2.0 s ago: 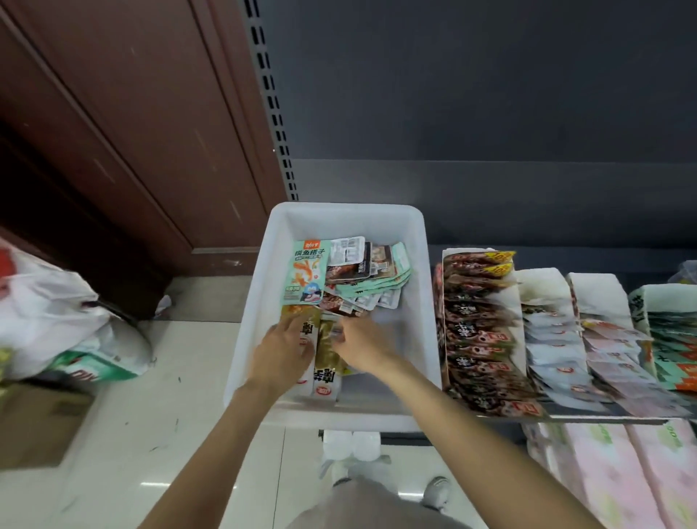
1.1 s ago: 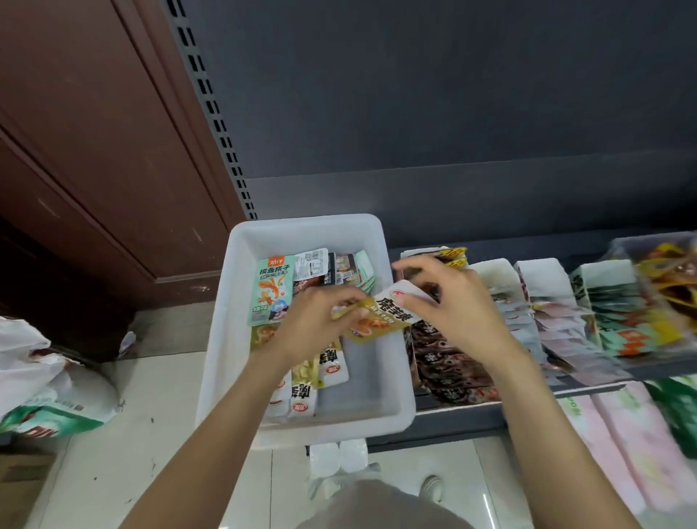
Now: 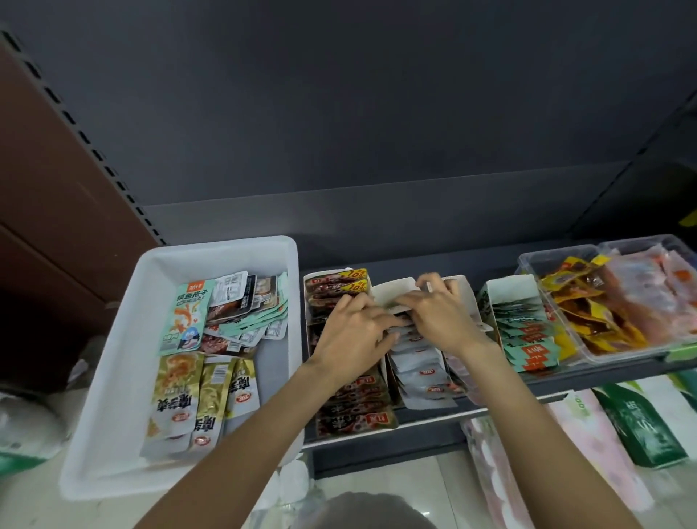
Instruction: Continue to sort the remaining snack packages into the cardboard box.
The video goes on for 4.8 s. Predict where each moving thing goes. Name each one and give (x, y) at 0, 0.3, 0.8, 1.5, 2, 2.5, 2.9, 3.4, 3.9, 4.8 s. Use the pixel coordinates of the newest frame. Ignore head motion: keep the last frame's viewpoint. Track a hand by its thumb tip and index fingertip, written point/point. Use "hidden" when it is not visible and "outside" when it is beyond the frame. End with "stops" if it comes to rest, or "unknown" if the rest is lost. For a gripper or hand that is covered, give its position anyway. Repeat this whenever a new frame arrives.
gold and white snack packet: (243, 386) (243, 386) (230, 388) (231, 307) (403, 269) (414, 267) (400, 298) (397, 286) stops
gold and white snack packet: (176, 395) (176, 395) (176, 395) (176, 395) (176, 395) (176, 395) (176, 395) (176, 395) (176, 395) (173, 373)
left hand: (398, 333)/(401, 325) (253, 336)/(256, 333) (212, 398)/(199, 362) (196, 341)/(188, 318) (359, 279)/(364, 271) (381, 323)/(393, 315) (387, 316)/(392, 307) (187, 393)/(193, 371) (208, 406)/(199, 361) (202, 410)/(199, 362)
right hand: (413, 308)/(391, 299) (364, 302)/(342, 288) (229, 382)/(239, 385) (241, 344)/(231, 338) (412, 267)/(415, 253) (424, 265)/(423, 245) (412, 294)/(410, 292) (219, 374)/(211, 372) (213, 391)/(213, 393) (206, 381)/(215, 387)

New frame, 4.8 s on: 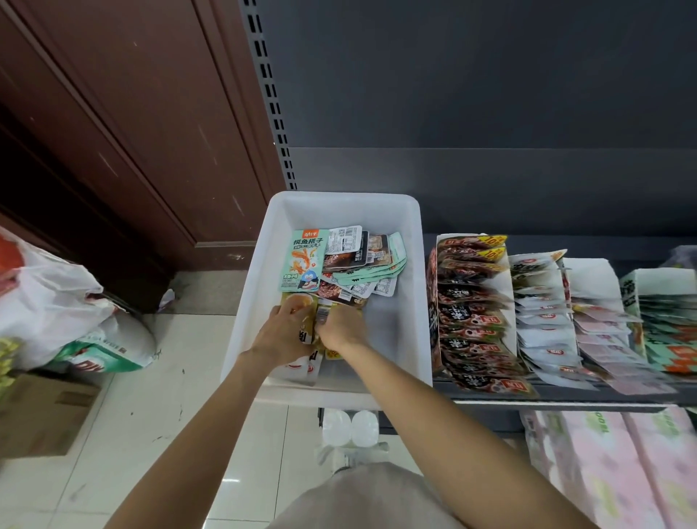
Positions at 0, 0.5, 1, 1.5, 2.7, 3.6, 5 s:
gold and white snack packet: (296, 309) (299, 305) (316, 318) (372, 314) (580, 230) (546, 255) (546, 255)
gold and white snack packet: (352, 336) (352, 336) (352, 336) (352, 336) (352, 336) (346, 335) (425, 244)
left hand: (317, 346)/(314, 303) (320, 325)/(308, 306) (314, 339)/(320, 316) (339, 286)/(328, 243) (521, 290)/(542, 290) (323, 334)/(291, 307) (417, 275)/(412, 272)
right hand: (322, 321)/(327, 328) (327, 317)/(330, 314) (336, 322)/(341, 317) (365, 291)/(371, 260) (617, 217)/(610, 203) (340, 314)/(330, 305) (464, 271)/(466, 259)

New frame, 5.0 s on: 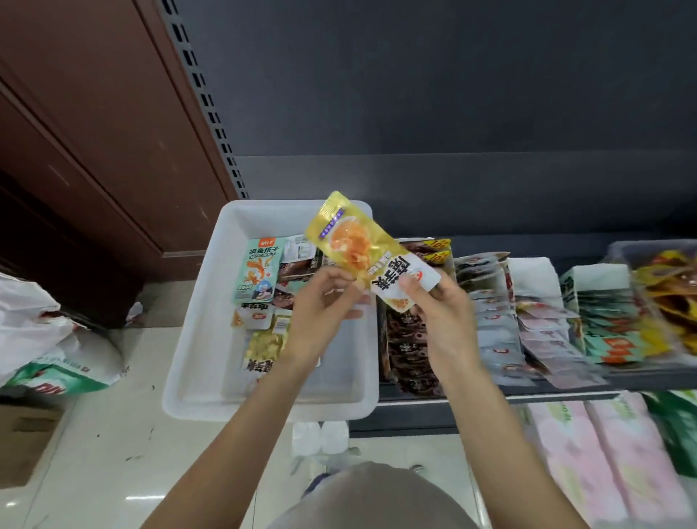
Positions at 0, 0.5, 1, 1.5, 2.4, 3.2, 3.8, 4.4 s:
gold and white snack packet: (368, 251) (540, 233) (477, 264) (481, 257) (481, 257) (481, 257) (481, 257) hidden
gold and white snack packet: (261, 358) (261, 358) (261, 358) (261, 358) (264, 323) (385, 252) (571, 203) (488, 256)
left hand: (359, 283)/(355, 280) (471, 283)/(477, 262) (469, 291)/(488, 282) (301, 311)/(299, 307) (257, 319)/(265, 310) (364, 281)/(369, 274) (476, 263)/(473, 241) (479, 285)/(480, 276)
right hand: (402, 277)/(404, 265) (593, 229)/(585, 217) (490, 246)/(480, 243) (396, 273)/(393, 279) (283, 328)/(271, 291) (394, 258)/(406, 239) (581, 215)/(611, 203) (490, 249)/(489, 242)

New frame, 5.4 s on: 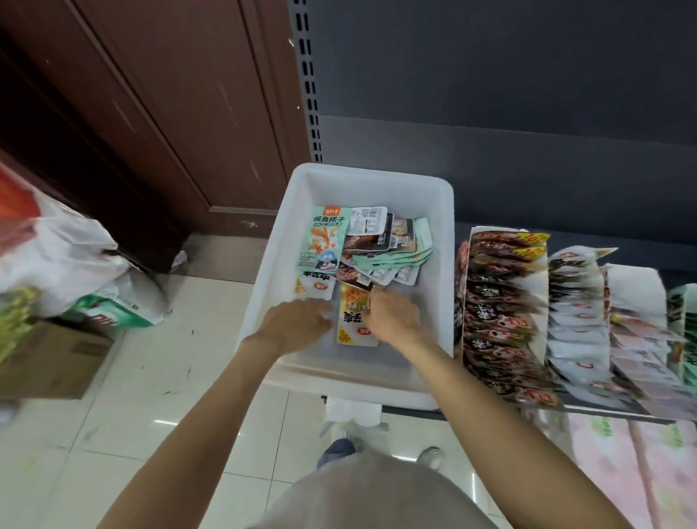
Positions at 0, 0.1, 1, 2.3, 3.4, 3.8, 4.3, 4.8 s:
gold and white snack packet: (356, 315) (355, 314) (411, 309) (575, 267) (580, 252) stops
mint green snack packet: (325, 239) (325, 239) (325, 239) (325, 239) (341, 246) (431, 242) outside outside
left hand: (329, 315)/(333, 310) (327, 297)/(334, 290) (394, 264)/(398, 257) (577, 280)/(584, 267) (349, 283)/(343, 249) (401, 247)/(405, 239) outside outside
right hand: (366, 310)/(375, 299) (349, 309)/(376, 291) (413, 321)/(423, 278) (577, 245)/(549, 242) (344, 248)/(354, 245) (450, 258)/(470, 236) outside outside

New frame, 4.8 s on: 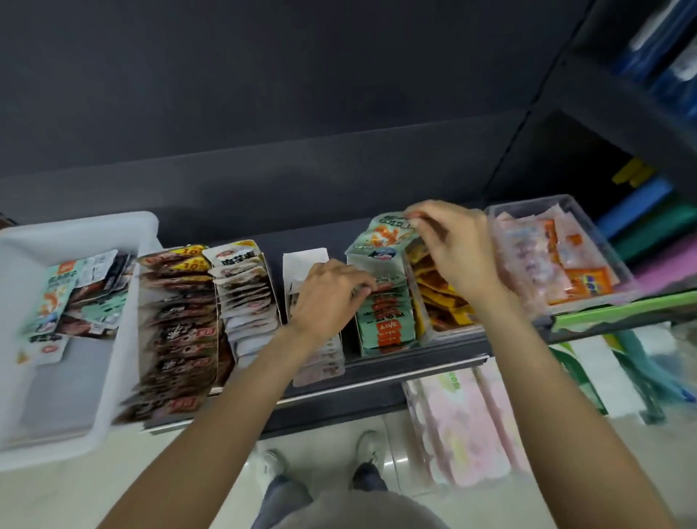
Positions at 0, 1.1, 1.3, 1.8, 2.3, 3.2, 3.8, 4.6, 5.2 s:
mint green snack packet: (383, 238) (374, 269) (374, 269) (374, 269) (374, 269) hidden hidden hidden hidden
mint green snack packet: (53, 297) (53, 297) (53, 297) (58, 289) (84, 249) (392, 237) (376, 257) hidden hidden
mint green snack packet: hidden hidden hidden hidden hidden (79, 312) (79, 312) (80, 313) (98, 309)
left hand: (367, 287)/(374, 285) (94, 303)/(96, 293) (53, 329)/(39, 312) (42, 310)/(49, 294) (52, 319)/(68, 300) (369, 279)/(368, 256) (361, 283)/(367, 270) (74, 331)/(74, 313) (90, 321)/(87, 325)
right hand: (418, 217)/(407, 212) (176, 285)/(165, 288) (88, 281)/(78, 285) (110, 302)/(90, 278) (61, 249)/(65, 234) (428, 232)/(426, 228) (386, 250)/(383, 240) (105, 296)/(101, 299) (112, 298)/(109, 293)

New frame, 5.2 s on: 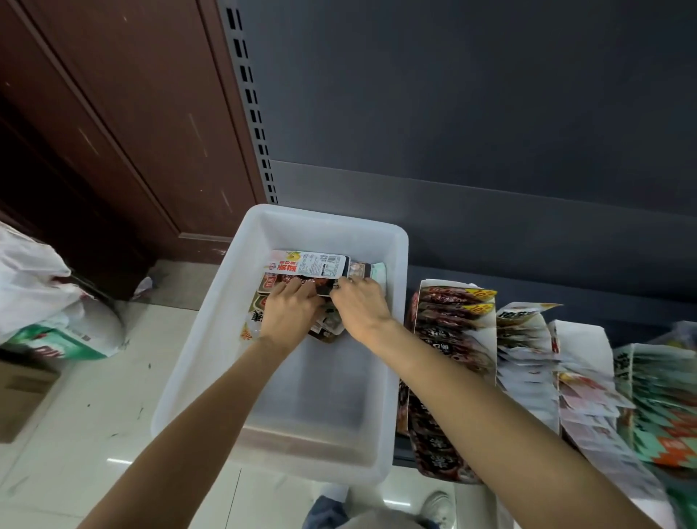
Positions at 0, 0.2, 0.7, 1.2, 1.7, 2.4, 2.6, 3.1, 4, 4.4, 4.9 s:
mint green snack packet: (330, 310) (337, 307) (326, 317) (374, 315) outside outside outside outside hidden hidden hidden
white and pink snack packet: (308, 264) (308, 264) (308, 264) (308, 264) (308, 264) (308, 264) (308, 264) (308, 264) (337, 265) (355, 265) (621, 354)
left hand: (308, 315)/(309, 320) (316, 286)/(312, 298) (316, 305)/(316, 301) (330, 245)/(353, 256) outside (669, 397)/(675, 382) (669, 393)/(676, 381) (561, 349)/(554, 348) (293, 290)/(288, 276) (343, 284)/(345, 263) (557, 333)/(564, 317)
right hand: (347, 303)/(339, 295) (359, 292)/(348, 283) (351, 308)/(341, 282) (394, 301)/(390, 299) outside outside outside (639, 343)/(620, 325) (328, 267)/(323, 253) (368, 287)/(364, 281) (685, 374)/(678, 388)

